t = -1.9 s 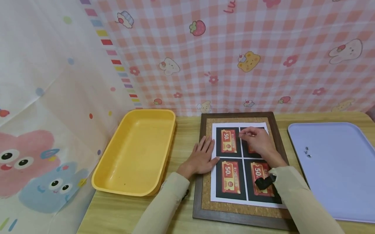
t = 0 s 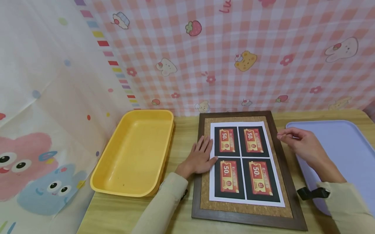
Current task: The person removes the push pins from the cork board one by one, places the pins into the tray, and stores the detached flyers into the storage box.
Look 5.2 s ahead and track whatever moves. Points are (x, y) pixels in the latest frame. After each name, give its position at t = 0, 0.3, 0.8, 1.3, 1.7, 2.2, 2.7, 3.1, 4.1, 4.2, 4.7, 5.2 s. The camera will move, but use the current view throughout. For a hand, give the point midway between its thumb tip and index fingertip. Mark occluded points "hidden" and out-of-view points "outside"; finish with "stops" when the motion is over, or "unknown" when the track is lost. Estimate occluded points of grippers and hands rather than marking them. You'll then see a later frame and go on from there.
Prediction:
silver push pin: (278, 136) (286, 137) (298, 140) (304, 144) (307, 146) (308, 148) stops
right hand: (273, 134) (281, 136) (291, 139) (296, 142) (299, 144) (301, 146) (302, 147) (302, 147) (302, 146) (303, 145) (291, 140) (275, 139)

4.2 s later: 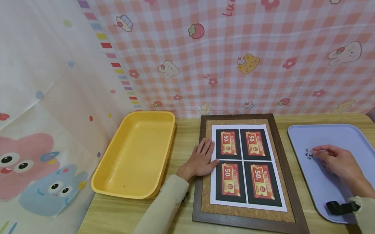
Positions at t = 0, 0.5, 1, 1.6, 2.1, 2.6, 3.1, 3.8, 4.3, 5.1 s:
flyer with four red coupons: (243, 161) (243, 161) (243, 161) (243, 161) (243, 161) (242, 160) (242, 160) (243, 161) (243, 160) (241, 153)
right hand: (305, 149) (293, 143) (277, 142) (265, 144) (264, 145) (264, 146) (264, 146) (261, 147) (261, 147) (263, 139)

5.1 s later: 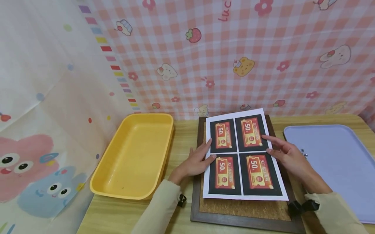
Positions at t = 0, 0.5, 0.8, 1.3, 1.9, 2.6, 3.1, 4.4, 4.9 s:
flyer with four red coupons: (238, 153) (237, 149) (234, 149) (223, 147) (208, 146) (191, 145) (176, 145) (147, 150) (142, 151)
left hand: (212, 144) (208, 142) (203, 142) (194, 143) (181, 141) (167, 141) (155, 140) (127, 140) (122, 142)
right hand: (259, 139) (261, 136) (257, 136) (247, 134) (232, 135) (215, 134) (201, 136) (169, 143) (162, 147)

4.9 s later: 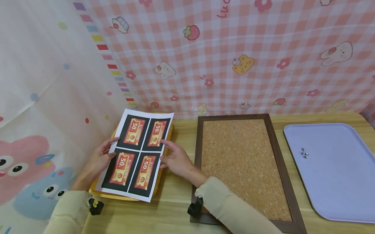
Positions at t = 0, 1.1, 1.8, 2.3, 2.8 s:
flyer with four red coupons: (140, 151) (140, 153) (140, 156) (141, 157) (144, 160)
right hand: (160, 147) (151, 152) (149, 155) stops

